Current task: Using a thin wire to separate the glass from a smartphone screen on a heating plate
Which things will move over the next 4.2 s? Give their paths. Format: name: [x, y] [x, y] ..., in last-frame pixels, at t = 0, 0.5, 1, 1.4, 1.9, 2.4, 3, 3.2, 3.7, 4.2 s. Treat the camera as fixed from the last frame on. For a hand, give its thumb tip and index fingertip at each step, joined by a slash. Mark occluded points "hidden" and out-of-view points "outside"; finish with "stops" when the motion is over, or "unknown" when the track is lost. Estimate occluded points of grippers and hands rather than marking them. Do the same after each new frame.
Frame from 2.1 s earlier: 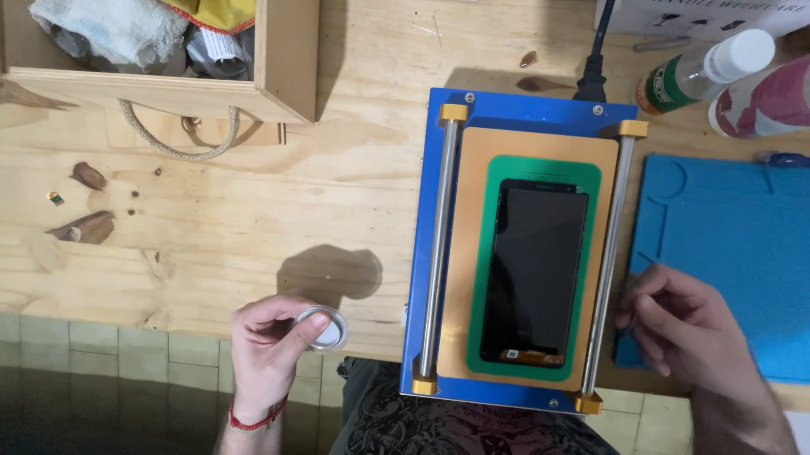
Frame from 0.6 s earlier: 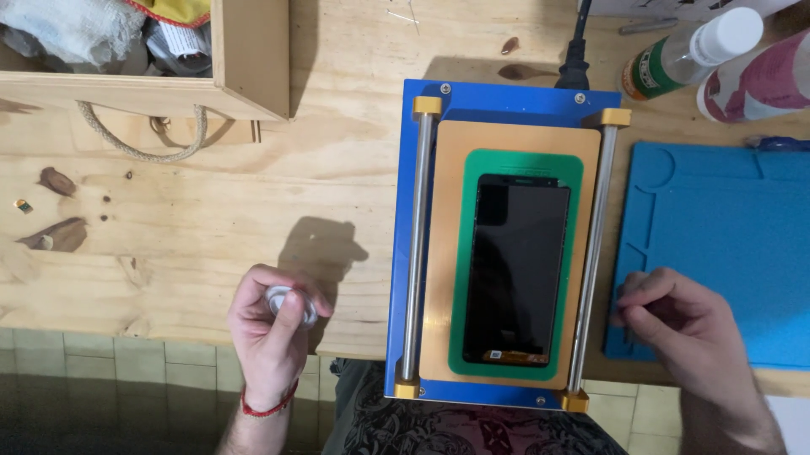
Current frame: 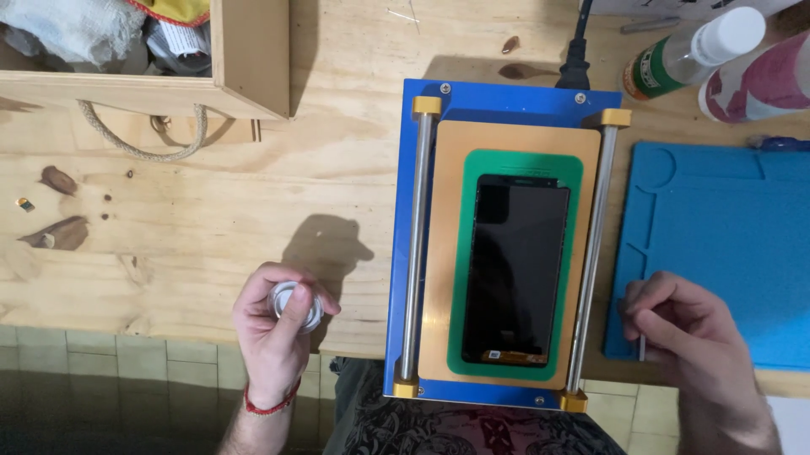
small white wire spool: [296, 306] [328, 298] [359, 293] [369, 297] [371, 296] [368, 301] [341, 312] [329, 317] [293, 336] [274, 340]
small metal wire handle rod: [643, 341] [650, 355] [668, 367] [677, 371] [678, 370] [680, 368] [679, 362] [667, 353] [645, 334] [636, 326]
left hand: [304, 289]/[308, 283] [346, 284]/[348, 279] [387, 287]/[387, 277] [391, 279]/[396, 280] [400, 291]/[398, 281] [391, 276]/[390, 279] [359, 286]/[362, 295] [340, 290]/[349, 298] [298, 311]/[307, 311] [279, 314]/[291, 317]
right hand: [639, 308]/[635, 318] [652, 326]/[647, 332] [674, 344]/[669, 348] [684, 347]/[677, 351] [685, 346]/[677, 351] [687, 343]/[679, 348] [683, 336]/[673, 338] [668, 325]/[662, 327] [641, 305]/[635, 314] [631, 297]/[625, 304]

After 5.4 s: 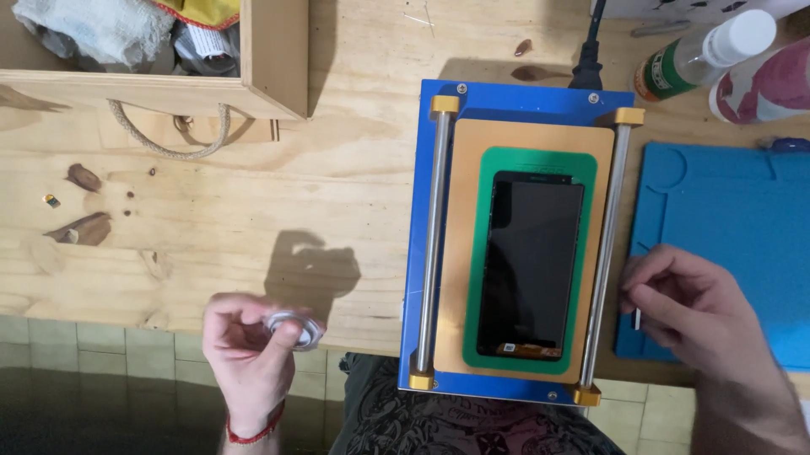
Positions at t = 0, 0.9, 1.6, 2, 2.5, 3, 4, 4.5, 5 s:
small white wire spool: [294, 329] [327, 309] [344, 303] [363, 304] [365, 297] [362, 301] [391, 304] [398, 308] [391, 310]
small metal wire handle rod: [638, 315] [636, 316] [634, 315] [634, 315] [635, 317] [636, 326] [659, 356] [670, 360] [675, 353]
left hand: [297, 324]/[268, 307] [340, 311]/[342, 297] [340, 297]/[325, 289] [376, 312]/[359, 277] [369, 289]/[376, 263] [369, 288]/[378, 274] [405, 283]/[409, 274] [415, 293]/[412, 273] [404, 287]/[405, 279]
right hand: [635, 287]/[630, 292] [636, 290]/[627, 294] [632, 289]/[627, 294] [634, 287]/[625, 293] [635, 291]/[625, 294] [636, 297]/[627, 301] [659, 328]/[653, 332] [673, 332]/[663, 337] [674, 322]/[670, 325]

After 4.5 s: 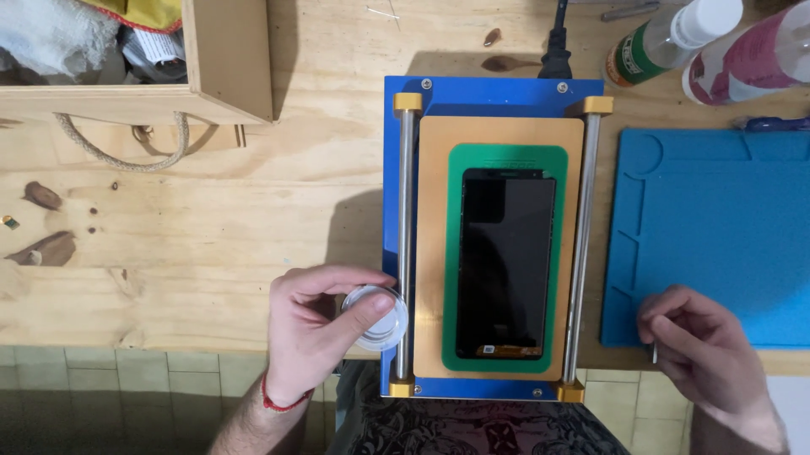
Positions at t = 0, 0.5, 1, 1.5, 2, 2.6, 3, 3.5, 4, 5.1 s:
small white wire spool: [375, 317] [368, 318] [345, 323] [325, 330] [310, 336] [296, 338] [323, 330] [351, 326] [364, 327] [315, 341]
small metal wire handle rod: [656, 348] [660, 340] [645, 332] [630, 325] [617, 323] [612, 326] [622, 340] [634, 351] [638, 355] [615, 331]
left hand: [392, 300]/[388, 280] [380, 294]/[382, 286] [355, 302]/[357, 293] [333, 312]/[334, 301] [315, 320]/[314, 309] [299, 321]/[302, 309] [329, 311]/[333, 301] [365, 307]/[365, 294] [377, 302]/[383, 296] [326, 317]/[332, 315]
right hand: [657, 320]/[648, 325] [658, 309]/[654, 313] [638, 302]/[634, 309] [628, 296]/[618, 302] [611, 296]/[601, 300] [607, 298]/[598, 301] [619, 313]/[614, 318] [632, 321]/[625, 327] [638, 326]/[633, 330] [613, 303]/[609, 310]

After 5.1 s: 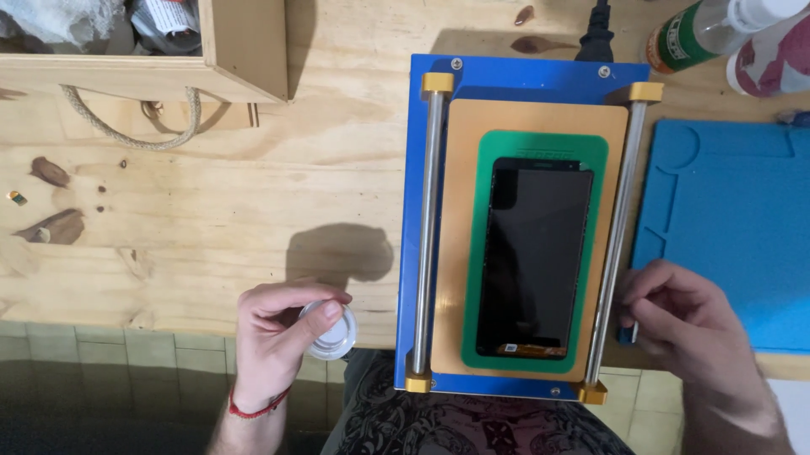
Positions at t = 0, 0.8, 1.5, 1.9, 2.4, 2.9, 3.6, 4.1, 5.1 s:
small white wire spool: [327, 329] [350, 329] [378, 328] [362, 322] [332, 322] [328, 322] [356, 323] [372, 319] [336, 331]
small metal wire handle rod: [635, 329] [637, 341] [652, 348] [653, 335] [640, 323] [631, 328] [641, 346] [651, 354] [642, 331]
left hand: [338, 304]/[344, 302] [361, 307]/[366, 298] [393, 306]/[399, 299] [378, 302]/[384, 296] [344, 307]/[348, 298] [339, 301]/[342, 298] [373, 307]/[373, 299] [391, 308]/[393, 296] [353, 314]/[356, 310]
right hand: [635, 300]/[630, 307] [639, 317]/[632, 319] [655, 323]/[647, 325] [658, 309]/[650, 312] [639, 297]/[635, 304] [635, 300]/[628, 304] [644, 321]/[637, 324] [655, 328]/[645, 327] [644, 306]/[637, 310]

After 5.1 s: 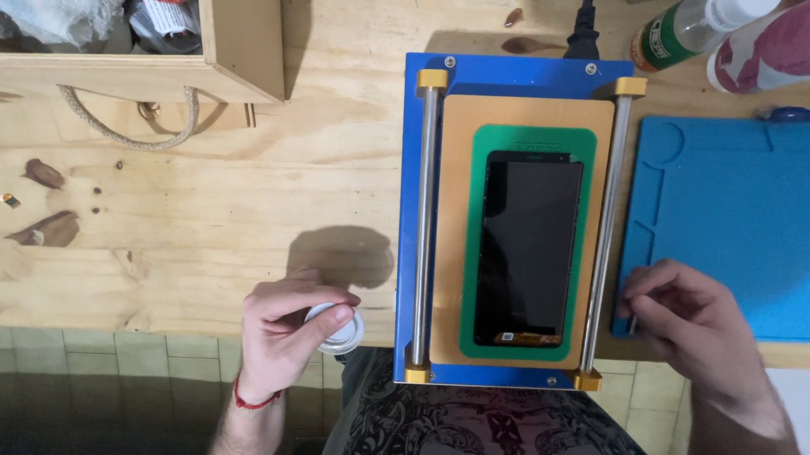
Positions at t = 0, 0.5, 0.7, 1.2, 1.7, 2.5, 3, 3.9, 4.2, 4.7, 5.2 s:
small white wire spool: [334, 326] [326, 328] [337, 324] [363, 320] [362, 315] [321, 328] [340, 317] [372, 315] [356, 314] [327, 322] [324, 323]
small metal wire handle rod: [634, 322] [619, 319] [622, 324] [638, 335] [648, 327] [628, 318] [623, 325] [647, 330] [646, 320] [623, 324] [611, 325]
left hand: [351, 309]/[354, 305] [340, 309]/[344, 303] [350, 302]/[356, 299] [379, 302]/[385, 297] [382, 298]/[386, 293] [333, 309]/[339, 305] [354, 298]/[360, 294] [395, 300]/[399, 291] [376, 300]/[380, 293] [340, 308]/[344, 299] [335, 304]/[341, 297]
right hand: [635, 298]/[629, 302] [625, 296]/[618, 300] [624, 301]/[620, 305] [639, 311]/[631, 313] [652, 301]/[646, 304] [630, 296]/[624, 298] [626, 303]/[621, 305] [655, 304]/[646, 308] [656, 295]/[647, 295] [629, 300]/[624, 305] [616, 302]/[614, 307]

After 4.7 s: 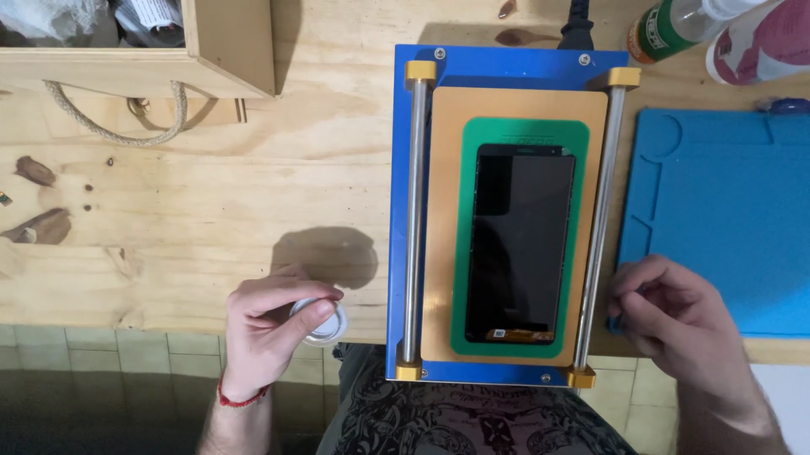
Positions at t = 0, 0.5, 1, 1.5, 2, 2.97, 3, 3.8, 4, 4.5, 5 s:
small white wire spool: [319, 318] [315, 320] [341, 317] [364, 316] [355, 320] [319, 335] [319, 336] [335, 322] [345, 321] [360, 319] [364, 323]
small metal wire handle rod: [619, 320] [607, 321] [624, 327] [635, 338] [646, 339] [623, 327] [623, 328] [611, 346] [613, 354] [618, 360] [607, 351]
left hand: [331, 304]/[336, 296] [327, 300]/[333, 293] [354, 299]/[361, 290] [383, 299]/[389, 290] [372, 299]/[380, 297] [331, 316]/[338, 312] [330, 317]/[337, 312] [346, 302]/[350, 294] [356, 302]/[361, 290] [374, 299]/[380, 291] [379, 309]/[385, 301]
right hand: [625, 295]/[620, 301] [612, 297]/[609, 303] [625, 304]/[618, 308] [637, 312]/[628, 318] [647, 315]/[636, 317] [618, 304]/[603, 293] [617, 305]/[601, 302] [613, 324]/[599, 324] [614, 332]/[601, 335] [625, 342]/[605, 342] [615, 337]/[601, 334]

